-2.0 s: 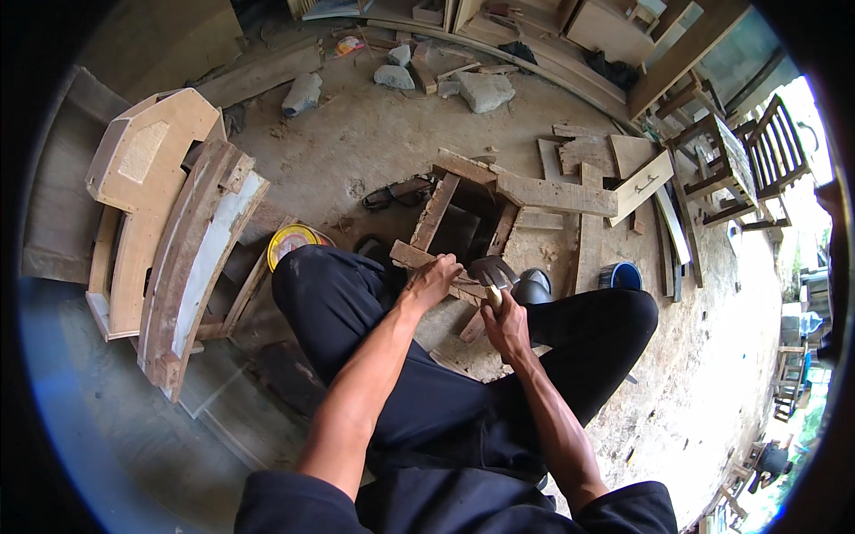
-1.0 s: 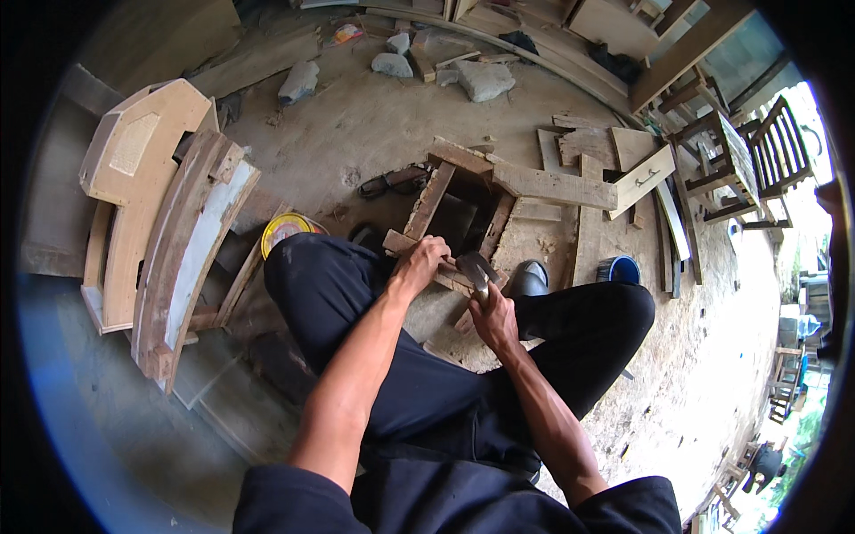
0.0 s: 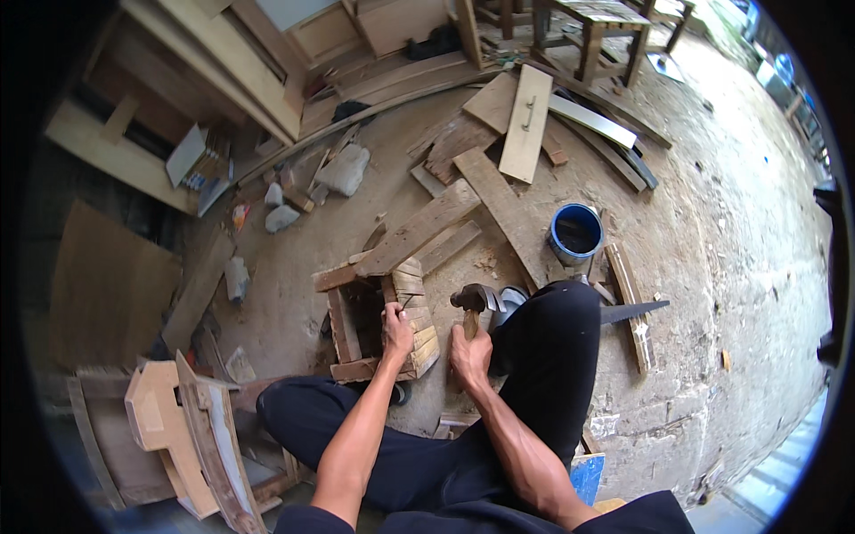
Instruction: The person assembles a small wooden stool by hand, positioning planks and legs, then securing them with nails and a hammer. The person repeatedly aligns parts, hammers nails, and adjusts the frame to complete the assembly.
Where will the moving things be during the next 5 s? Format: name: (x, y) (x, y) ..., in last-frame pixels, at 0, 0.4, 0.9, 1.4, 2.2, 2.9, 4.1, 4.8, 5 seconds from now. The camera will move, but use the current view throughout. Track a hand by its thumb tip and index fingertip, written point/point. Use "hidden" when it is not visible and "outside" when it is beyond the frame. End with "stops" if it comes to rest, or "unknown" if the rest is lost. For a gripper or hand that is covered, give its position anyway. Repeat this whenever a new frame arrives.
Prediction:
claw hammer with wooden handle: (472, 314) (496, 311) (487, 324) (474, 330) (472, 338) (467, 335) (487, 338) (499, 320) (492, 325)
small slatted wooden stool frame: (381, 318) (409, 288) (410, 284) stops
left hand: (400, 312)/(397, 307) (429, 286)/(427, 281) (438, 325)/(438, 323) (447, 327)/(444, 324) stops
right hand: (458, 326)/(462, 334) (484, 322)/(482, 329) (476, 337)/(483, 336) (465, 345)/(475, 336) (465, 352)/(474, 336) (466, 351)/(474, 343) (475, 350)/(477, 336) (486, 332)/(494, 334) (480, 337)/(488, 341)

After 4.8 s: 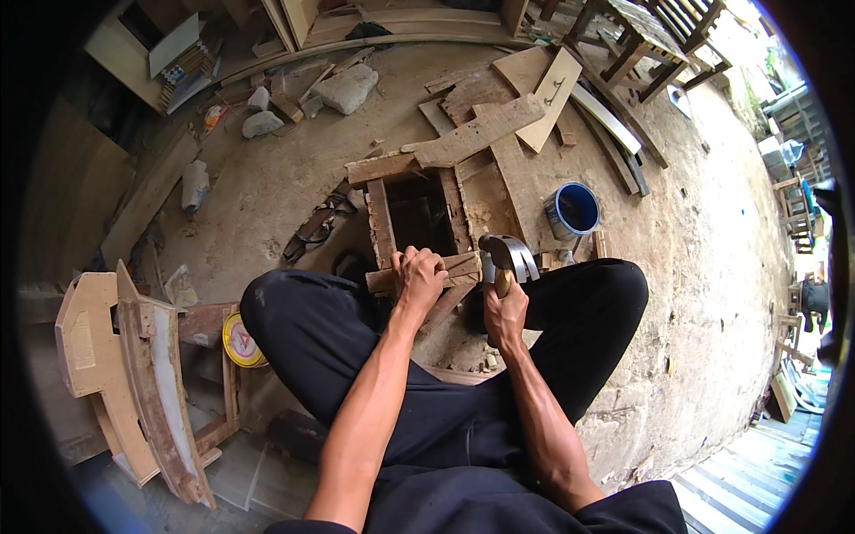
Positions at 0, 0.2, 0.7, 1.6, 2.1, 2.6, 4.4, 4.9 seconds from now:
claw hammer with wooden handle: (504, 272) (497, 275) (495, 284) (493, 163) (504, 131) (529, 149) (585, 156) (603, 157)
thin metal nail: hidden hidden hidden (449, 148) (474, 122) hidden hidden hidden
left hand: (446, 271)/(440, 269) (446, 272)/(440, 269) (445, 268)/(443, 268) (450, 149)/(453, 142) (457, 109)/(461, 105) (404, 147)/(404, 146) (427, 162)/(412, 147) (470, 162)/(457, 134)
right hand: (490, 281)/(494, 286) (484, 286)/(488, 292) (481, 296)/(485, 286) (470, 176)/(480, 190) (483, 138)/(484, 154) (507, 157)/(505, 168) (563, 157)/(556, 164) (577, 157)/(573, 161)

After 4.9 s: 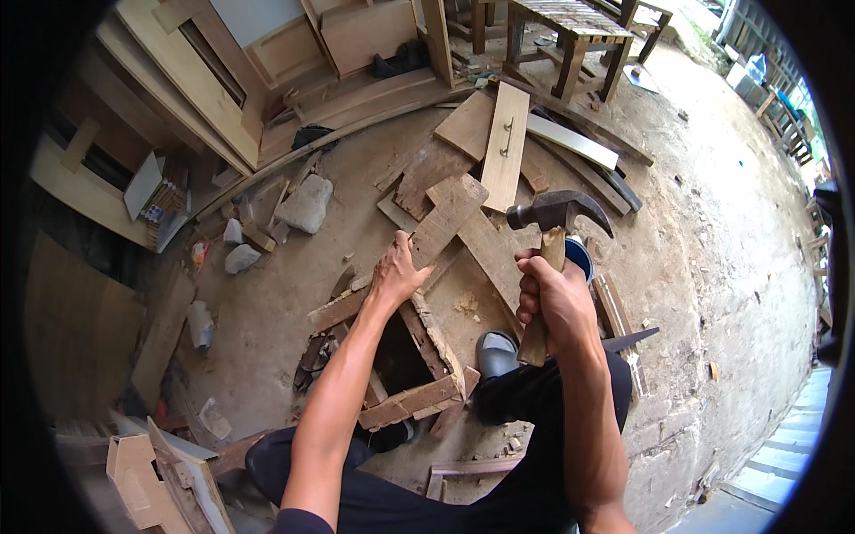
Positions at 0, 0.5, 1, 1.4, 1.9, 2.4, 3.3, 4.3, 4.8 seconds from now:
claw hammer with wooden handle: (554, 243) (560, 235) (526, 240) (521, 247) (502, 252) (470, 267) (471, 254) (524, 240) (518, 243)
small slatted wooden stool frame: (401, 354) (385, 354) (329, 358) (342, 353) (334, 360) (328, 368) (350, 354) (384, 354) (381, 346)
left hand: (430, 268)/(407, 243) (368, 283)/(335, 245) (266, 320)/(245, 297) (283, 300)/(262, 279) (266, 318)/(241, 295) (250, 344)/(227, 327) (306, 285)/(277, 271) (369, 276)/(349, 242) (361, 289)/(332, 267)
right hand: (521, 259)/(520, 260) (526, 246)/(523, 247) (495, 259)/(492, 262) (488, 267)/(487, 268) (474, 280)/(474, 283) (447, 297)/(450, 297) (444, 283)/(450, 286) (491, 255)/(491, 268) (482, 259)/(482, 268)

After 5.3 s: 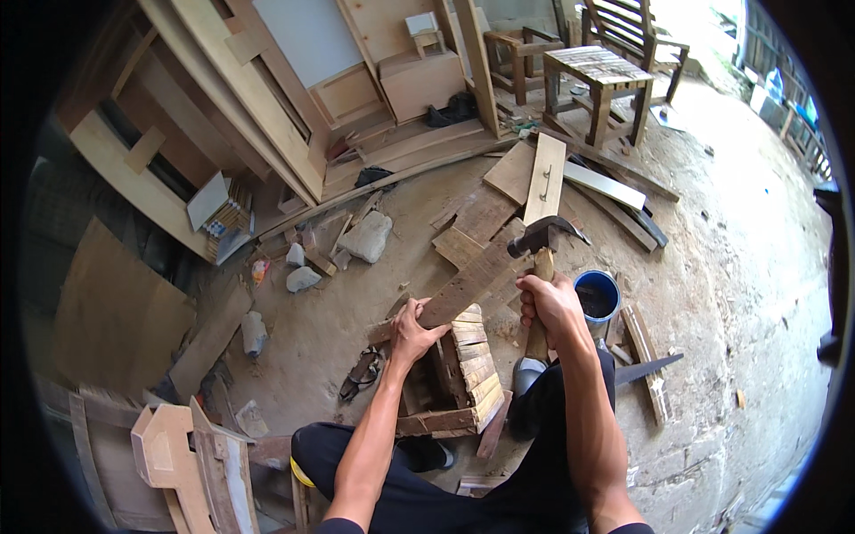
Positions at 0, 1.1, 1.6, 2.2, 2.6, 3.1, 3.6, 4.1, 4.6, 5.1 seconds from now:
claw hammer with wooden handle: (544, 262) (551, 263) (501, 294) (479, 305) (469, 307) (471, 302) (497, 287) (559, 245) (549, 253) (547, 251)
small slatted wooden stool frame: (441, 370) (442, 370) (435, 368) (436, 367) (431, 365) (434, 361) (445, 368) (445, 376) (412, 360) (425, 359)
thin metal nail: hidden (428, 292) (413, 303) (414, 301) (424, 297) (408, 288) (421, 286) hidden hidden hidden
left hand: (449, 322)/(428, 302) (427, 298)/(439, 295) (421, 305)/(427, 302) (420, 302)/(424, 302) (426, 298)/(429, 297) (415, 289)/(422, 293) (420, 290)/(431, 292) (410, 307)/(416, 310) (349, 313)/(354, 322) (376, 307)/(375, 314)
right hand: (519, 280)/(521, 281) (539, 284)/(538, 276) (496, 318)/(501, 306) (482, 328)/(487, 314) (468, 330)/(472, 314) (469, 328)/(469, 318) (495, 309)/(493, 295) (539, 262)/(538, 254) (528, 268)/(527, 267) (528, 273)/(527, 265)

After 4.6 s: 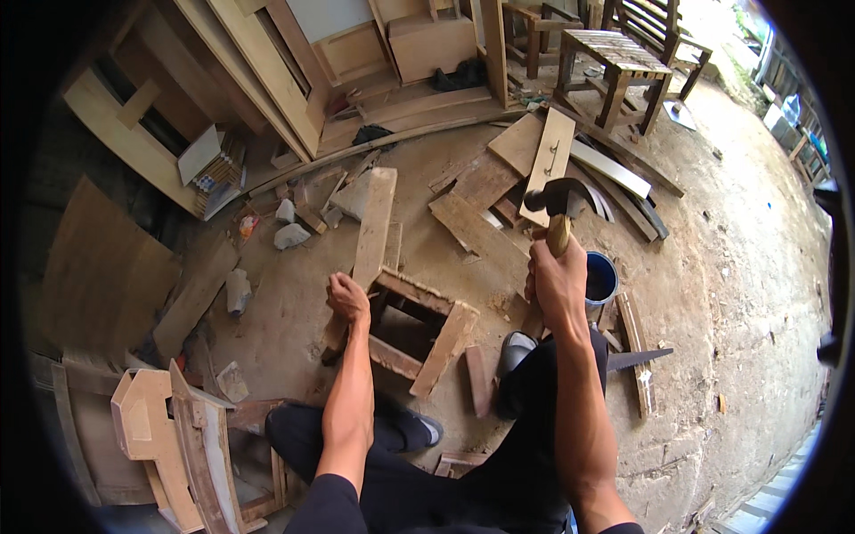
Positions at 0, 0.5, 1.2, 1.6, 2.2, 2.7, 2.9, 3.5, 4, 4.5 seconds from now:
claw hammer with wooden handle: (560, 227) (558, 225) (565, 221) (510, 247) (464, 283) (437, 284) (420, 289) (426, 288) (426, 293) (417, 290)
small slatted wooden stool frame: (401, 327) (414, 327) (422, 350) (425, 359) stops
thin metal nail: hidden hidden (452, 373) (375, 290) (399, 289) (408, 281) (407, 292) (406, 283) (406, 283) (402, 294)
left hand: (338, 273)/(342, 283) (367, 268)/(365, 276) (459, 405)/(443, 382) (376, 295)/(383, 297) (397, 292)/(395, 289) (410, 291)/(405, 286) stops
right hand: (537, 241)/(535, 239) (537, 246)/(536, 237) (544, 235)/(542, 239) (495, 272)/(494, 265) (460, 305)/(466, 291) (429, 309)/(437, 287) (417, 310)/(424, 293) (422, 315)/(424, 285) (418, 316)/(421, 290) (418, 315)/(421, 294)

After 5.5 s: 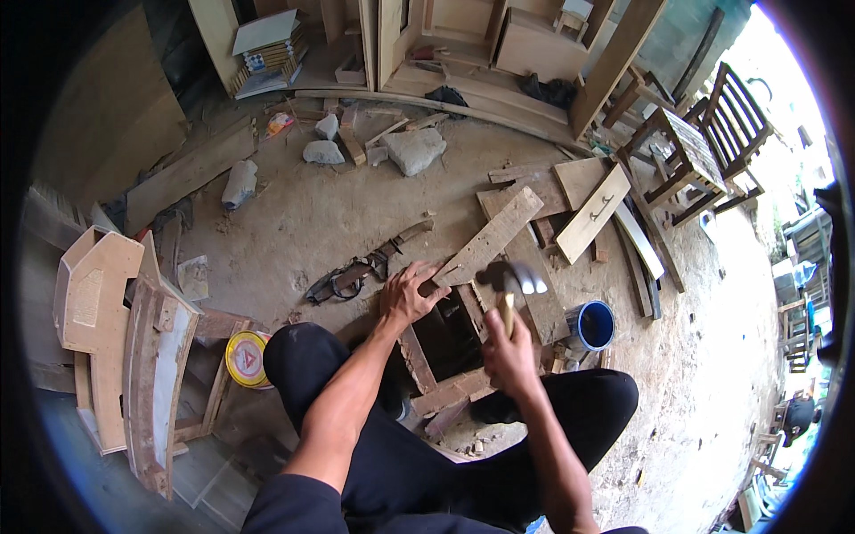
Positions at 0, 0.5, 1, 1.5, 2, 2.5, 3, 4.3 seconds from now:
claw hammer with wooden handle: (508, 299) (541, 280) (516, 290) (551, 293) (555, 291) (559, 290) (567, 287) (466, 278)
left hand: (448, 291)/(438, 264) (445, 290)/(436, 263) (444, 288)/(432, 266) (447, 289)/(438, 265) (445, 289)/(434, 268) (443, 289)/(435, 264) (441, 288)/(430, 267) (434, 281)/(419, 263)
right hand: (490, 313)/(490, 324) (508, 292)/(498, 298) (485, 304)/(477, 314) (519, 308)/(504, 323) (523, 303)/(504, 319) (524, 304)/(514, 305) (531, 304)/(513, 323) (457, 289)/(462, 312)

